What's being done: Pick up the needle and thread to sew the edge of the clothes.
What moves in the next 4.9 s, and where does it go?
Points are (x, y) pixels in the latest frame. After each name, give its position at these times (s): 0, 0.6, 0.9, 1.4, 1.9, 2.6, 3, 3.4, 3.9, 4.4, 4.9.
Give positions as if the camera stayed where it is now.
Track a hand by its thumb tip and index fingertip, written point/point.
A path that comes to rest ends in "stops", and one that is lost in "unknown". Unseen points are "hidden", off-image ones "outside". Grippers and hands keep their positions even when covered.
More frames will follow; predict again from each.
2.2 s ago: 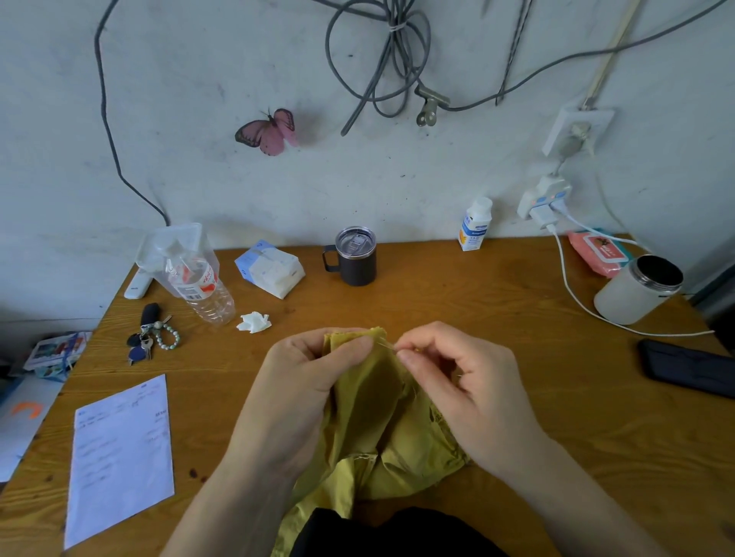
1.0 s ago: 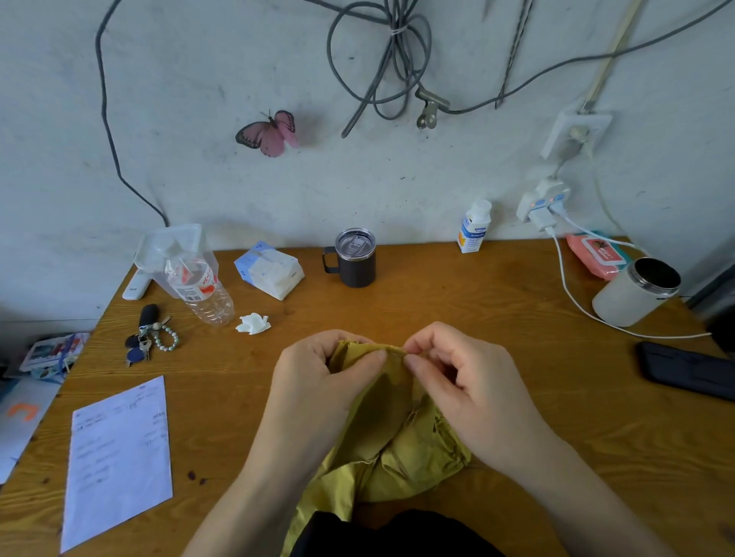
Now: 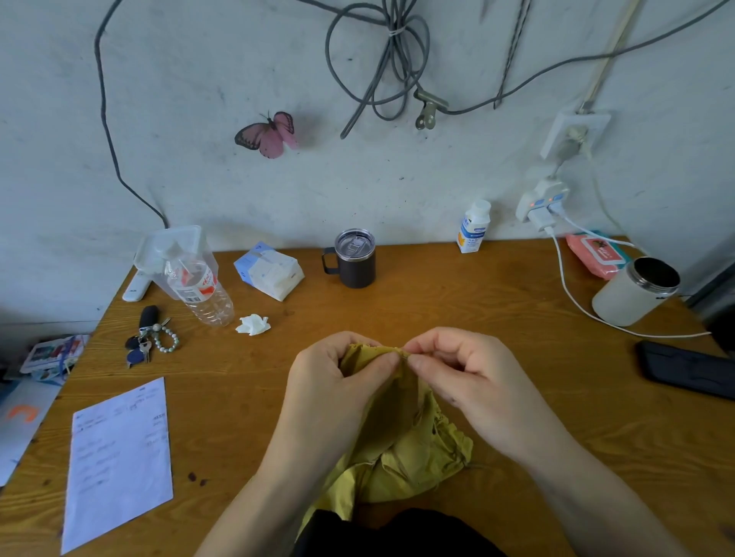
mustard yellow trousers: (387, 432) (388, 433) (387, 434) (396, 436) (398, 435) (390, 435) (386, 439) (385, 441) (384, 425) (359, 425) (350, 423)
sewing needle with white thread: (405, 355) (414, 365) (416, 369) (410, 371) (406, 365) (395, 356) (398, 355) (390, 353) (461, 292) (550, 298) (586, 305)
left hand: (395, 350)/(395, 359) (407, 373)/(410, 374) (405, 379)/(414, 379) (415, 386)/(427, 384) (419, 381)/(431, 386) (411, 370)/(419, 381) (406, 362)/(411, 386) (396, 366)/(412, 389) (375, 341)/(387, 361) (336, 330)/(349, 340) (307, 325)/(318, 333)
right hand: (406, 357)/(392, 362) (416, 374)/(402, 381) (413, 381)/(409, 386) (405, 366)/(413, 384) (422, 362)/(403, 348) (403, 346)/(397, 353) (409, 348)/(394, 350) (402, 345)/(387, 351) (458, 299)/(452, 310) (545, 301)/(543, 304) (581, 307)/(579, 308)

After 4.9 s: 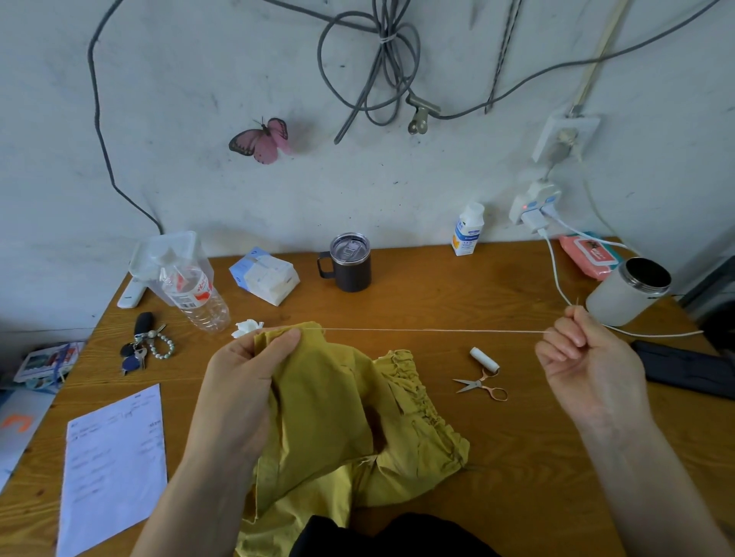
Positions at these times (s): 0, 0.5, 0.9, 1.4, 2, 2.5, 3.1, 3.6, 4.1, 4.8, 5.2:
mustard yellow trousers: (345, 427) (352, 430) (364, 433) (364, 433) (370, 434) (373, 437) (383, 441) stops
sewing needle with white thread: (577, 306) (502, 312) (373, 352) (375, 351) (386, 356) (388, 352) (386, 356) (397, 361) (405, 371) (394, 367) (391, 359)
left hand: (300, 329)/(312, 337) (327, 339)/(340, 340) (359, 352)/(372, 356) (365, 354)/(375, 357) (365, 351)/(379, 355) (371, 348)/(375, 355) (383, 356)/(393, 363) (381, 354)/(386, 364) (395, 377)/(403, 375) (402, 379)/(416, 388) (394, 377)/(405, 386)
right hand: (573, 308)/(570, 309) (504, 316)/(494, 318) (382, 353)/(371, 357) (381, 349)/(373, 354) (384, 354)/(357, 326) (385, 354)/(380, 356) (385, 358)/(373, 349) (400, 359)/(386, 370) (405, 378)/(397, 384) (396, 370)/(394, 371) (392, 361)/(389, 358)

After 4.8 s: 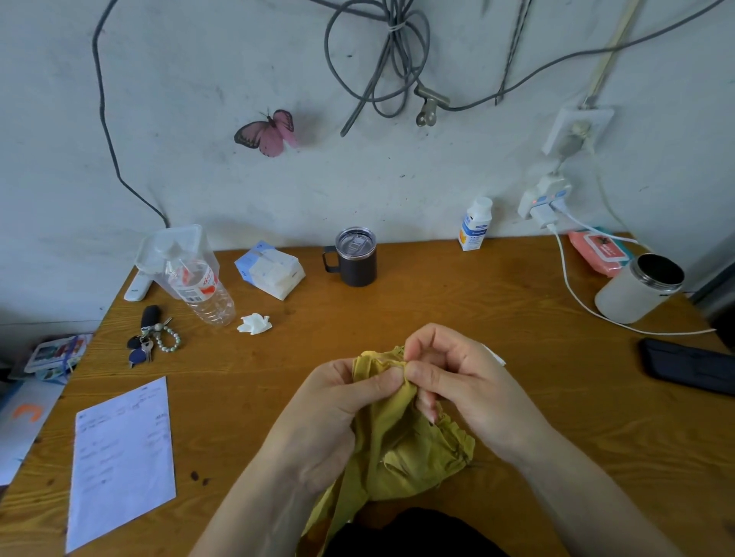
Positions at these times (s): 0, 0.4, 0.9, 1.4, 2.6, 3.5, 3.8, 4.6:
mustard yellow trousers: (394, 436) (389, 435) (390, 438) (390, 441) (361, 428) (354, 426) (354, 426) (376, 431)
sewing needle with white thread: (402, 364) (399, 356) (393, 353) (406, 344) (542, 291) (598, 311) (594, 309) (386, 349)
left hand: (410, 377)/(425, 386) (402, 374)/(413, 383) (407, 367)/(410, 386) (416, 371)/(423, 381) (338, 330)/(352, 334) (315, 324)/(324, 329) (316, 327)/(328, 334) (369, 349)/(385, 352)
right hand: (404, 368)/(402, 368) (400, 358)/(397, 355) (402, 348)/(394, 350) (414, 337)/(400, 347) (537, 296)/(528, 300) (600, 315)/(595, 315) (594, 313)/(590, 315) (397, 349)/(387, 355)

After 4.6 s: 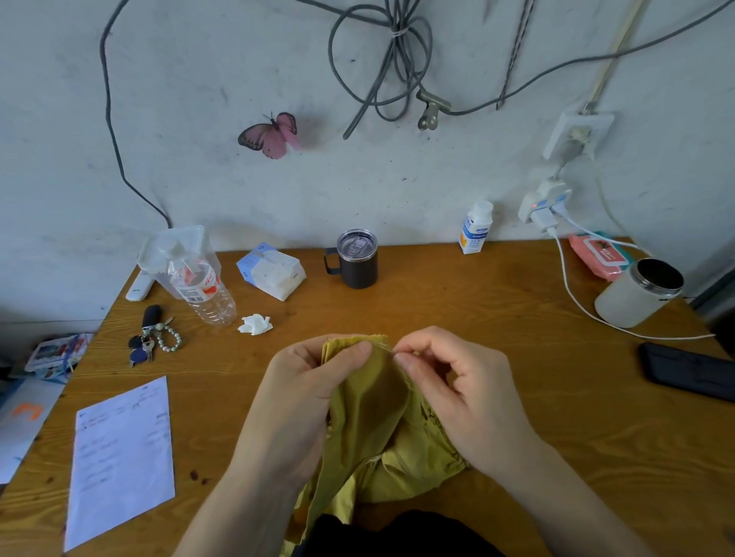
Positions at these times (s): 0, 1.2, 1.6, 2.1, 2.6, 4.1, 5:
mustard yellow trousers: (377, 430) (390, 436) (396, 436) (391, 431) (389, 432) (391, 436) (393, 440)
sewing needle with white thread: (387, 349) (399, 352) (398, 351) (412, 359) (415, 364) (408, 365) (398, 356)
left hand: (370, 348)/(386, 352) (385, 352)/(398, 361) (394, 353)/(407, 362) (399, 356)/(403, 361) (405, 366)/(412, 368) (411, 377)/(425, 384) (409, 372)/(415, 388)
right hand: (397, 349)/(388, 355) (396, 357)/(394, 361) (400, 355)/(383, 347) (411, 358)/(397, 372) (412, 368)/(401, 378) (411, 365)/(400, 362) (404, 350)/(400, 355)

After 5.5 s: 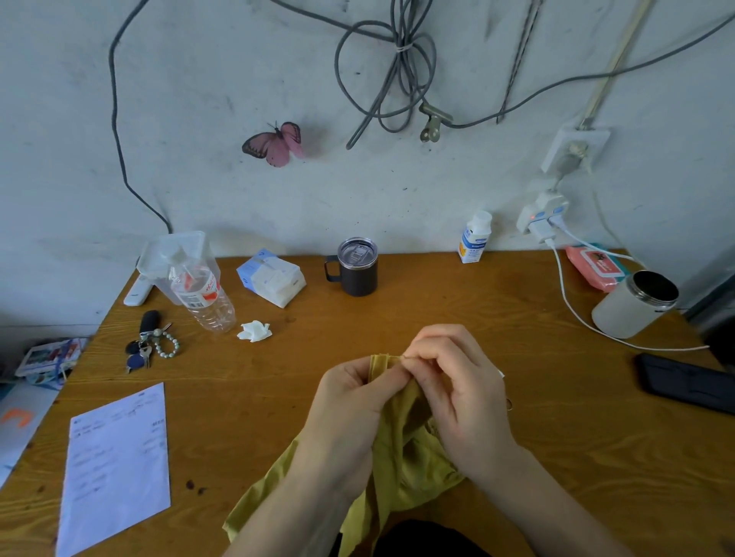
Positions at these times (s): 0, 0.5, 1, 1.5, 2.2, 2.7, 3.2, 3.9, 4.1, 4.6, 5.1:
mustard yellow trousers: (397, 446) (394, 445) (376, 437) (364, 436) (356, 435) (375, 437) (381, 439) (389, 441) (390, 440) (396, 445) (395, 444)
sewing needle with white thread: (402, 357) (413, 337) (510, 287) (554, 309) (593, 325) (475, 332) (394, 357) (403, 366) (405, 363) (403, 363) (416, 374)
left hand: (411, 367)/(425, 388) (407, 363)/(421, 375) (355, 344)/(375, 348) (327, 335)/(349, 343) (309, 335)/(323, 336) (357, 348)/(374, 348) (379, 354)/(399, 360) (383, 362)/(402, 370) (383, 359)/(394, 367) (391, 363)/(405, 374) (404, 375)/(411, 382)
right hand: (413, 346)/(404, 351) (421, 314)/(403, 327) (503, 303)/(500, 309) (548, 320)/(544, 320) (585, 330)/(585, 330) (476, 332)/(466, 338) (405, 358)/(390, 364) (401, 368)/(379, 359) (403, 365)/(397, 374) (404, 369)/(387, 365) (416, 379)/(401, 389)

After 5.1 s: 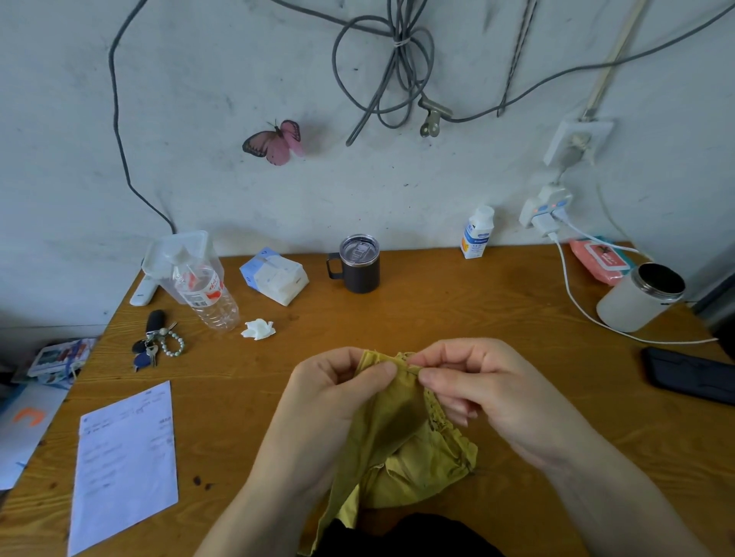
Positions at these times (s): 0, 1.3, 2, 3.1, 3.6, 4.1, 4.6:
mustard yellow trousers: (394, 438) (393, 440) (392, 446) (375, 433) (365, 429) (359, 428) (356, 428)
sewing needle with white thread: (415, 369) (407, 365) (400, 359) (495, 292) (539, 304) (565, 308) (578, 311)
left hand: (401, 369)/(409, 376) (415, 383)/(427, 393) (415, 382)/(421, 397) (350, 345)/(370, 350) (329, 332)/(346, 337) (319, 329)/(333, 335) (309, 331)/(323, 338)
right hand: (414, 373)/(399, 383) (409, 367)/(396, 363) (405, 352)/(397, 363) (492, 300)/(483, 308) (537, 313)/(528, 316) (561, 312)/(556, 315) (576, 315)/(568, 317)

